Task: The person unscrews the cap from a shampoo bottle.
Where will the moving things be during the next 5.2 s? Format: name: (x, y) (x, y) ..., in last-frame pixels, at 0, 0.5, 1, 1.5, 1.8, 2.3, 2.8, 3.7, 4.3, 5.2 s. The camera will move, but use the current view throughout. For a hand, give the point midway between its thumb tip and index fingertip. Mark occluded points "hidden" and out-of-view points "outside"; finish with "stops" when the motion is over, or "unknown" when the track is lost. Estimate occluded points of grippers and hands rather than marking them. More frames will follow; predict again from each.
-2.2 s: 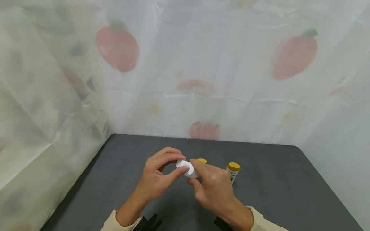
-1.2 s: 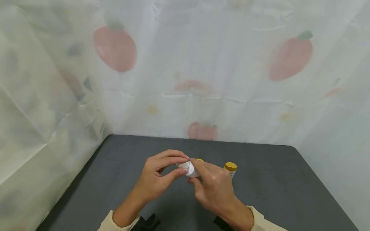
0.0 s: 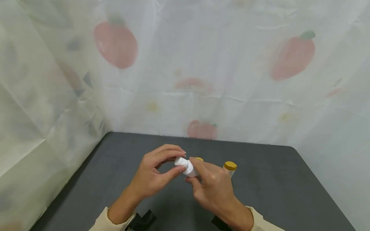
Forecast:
small white bottle: (191, 170) (191, 169) (191, 169) (192, 170) (191, 169) (190, 169) (189, 169) (182, 168) (177, 167) (173, 163)
small white screw cap: (180, 163) (181, 163) (181, 162) (181, 162) (179, 162) (175, 162) (170, 159) (163, 159) (160, 159) (157, 159)
left hand: (180, 164) (181, 166) (181, 165) (182, 165) (181, 164) (177, 163) (170, 162) (164, 162) (161, 161) (156, 160)
right hand: (183, 171) (183, 171) (183, 171) (183, 170) (181, 170) (180, 171) (177, 172) (172, 170) (167, 170) (165, 163)

